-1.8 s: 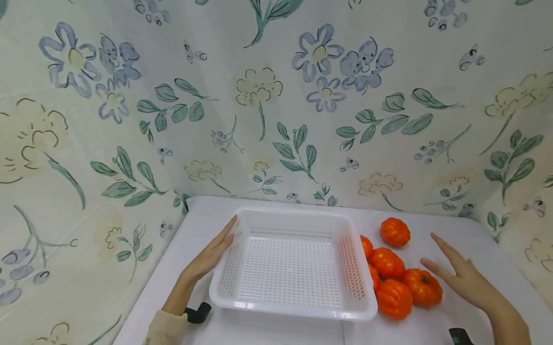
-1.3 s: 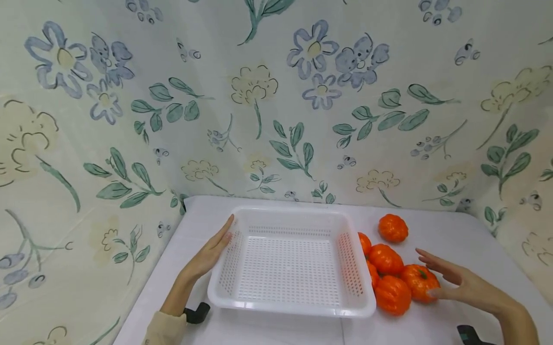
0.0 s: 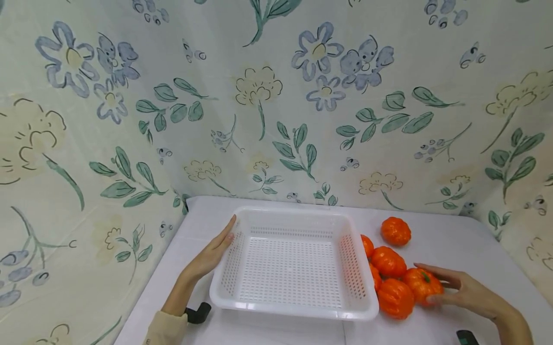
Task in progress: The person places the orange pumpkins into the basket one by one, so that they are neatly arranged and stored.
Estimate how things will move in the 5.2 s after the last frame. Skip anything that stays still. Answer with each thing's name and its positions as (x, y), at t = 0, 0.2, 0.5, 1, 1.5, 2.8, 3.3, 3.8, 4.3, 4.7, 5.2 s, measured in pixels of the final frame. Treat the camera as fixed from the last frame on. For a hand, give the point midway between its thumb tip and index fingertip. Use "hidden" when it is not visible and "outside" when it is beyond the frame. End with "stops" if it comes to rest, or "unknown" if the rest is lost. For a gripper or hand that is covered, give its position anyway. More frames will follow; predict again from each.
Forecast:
small orange pumpkin: (423, 287) (427, 280) (416, 259) (363, 230) (306, 224) (256, 245) stops
right hand: (427, 280) (431, 273) (422, 256) (368, 228) (308, 222) (258, 244) (265, 235) (314, 215) (375, 221) (387, 248) (386, 255)

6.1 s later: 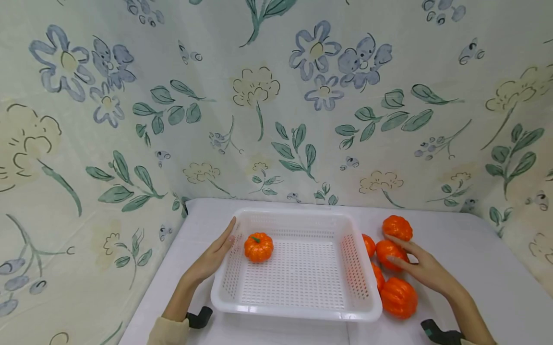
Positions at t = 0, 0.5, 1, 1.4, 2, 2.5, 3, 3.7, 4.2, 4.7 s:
small orange pumpkin: (391, 255) (389, 255) (393, 256) (395, 256) (403, 257) (406, 258) (407, 259) (375, 227) (337, 223) (307, 226)
right hand: (391, 248) (392, 250) (397, 251) (400, 252) (412, 256) (414, 254) (413, 255) (381, 223) (343, 221) (312, 224)

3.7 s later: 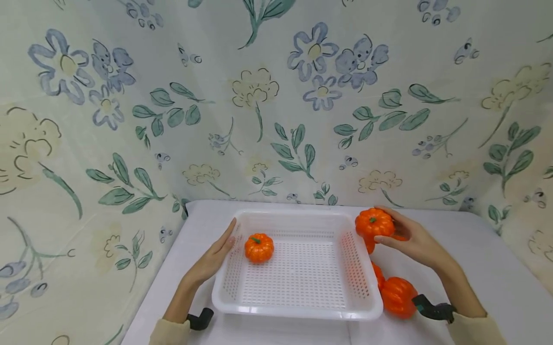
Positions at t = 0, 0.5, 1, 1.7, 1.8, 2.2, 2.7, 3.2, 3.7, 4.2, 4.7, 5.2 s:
small orange pumpkin: (374, 225) (337, 222) (307, 225) (287, 240) (287, 242) (287, 246) stops
small orange pumpkin: (398, 297) (398, 297) (398, 297) (398, 297) (398, 297) (398, 297) (398, 297) (398, 297) (398, 297) (398, 297) (403, 296) (406, 273)
right hand: (381, 222) (343, 220) (312, 224) (290, 239) (290, 240) (291, 246) (296, 249) (326, 227) (379, 245) (399, 277) (400, 283) (408, 263)

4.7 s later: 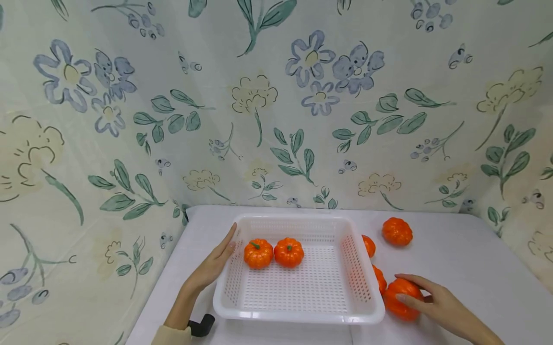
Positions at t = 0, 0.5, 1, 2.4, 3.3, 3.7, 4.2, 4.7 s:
small orange pumpkin: (403, 298) (405, 275) (411, 283) (413, 277) (407, 272) (408, 274) (408, 274) (402, 246)
right hand: (401, 286) (408, 265) (413, 274) (420, 272) (415, 271) (415, 272) (416, 270) (410, 244)

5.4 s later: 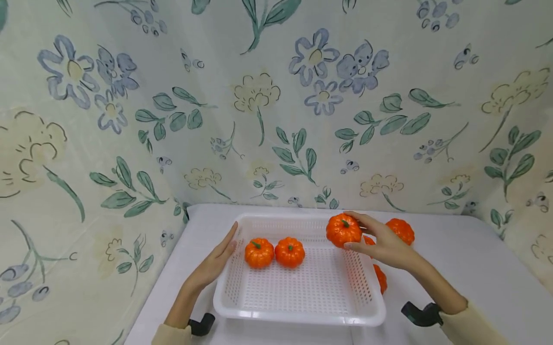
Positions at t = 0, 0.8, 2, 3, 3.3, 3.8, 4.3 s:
small orange pumpkin: (344, 231) (320, 247) (321, 252) stops
right hand: (350, 229) (324, 247) (326, 245) (401, 224) (400, 226) (400, 226) (404, 232)

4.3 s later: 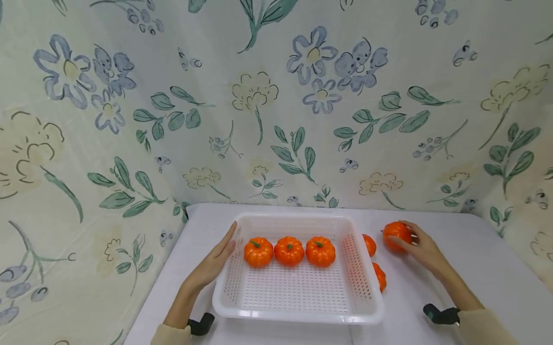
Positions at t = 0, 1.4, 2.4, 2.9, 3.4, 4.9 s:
small orange pumpkin: (397, 237) (402, 247) (404, 249) (407, 251) (403, 256) (388, 222)
right hand: (403, 230) (409, 240) (410, 249) (412, 247) (407, 253) (395, 219)

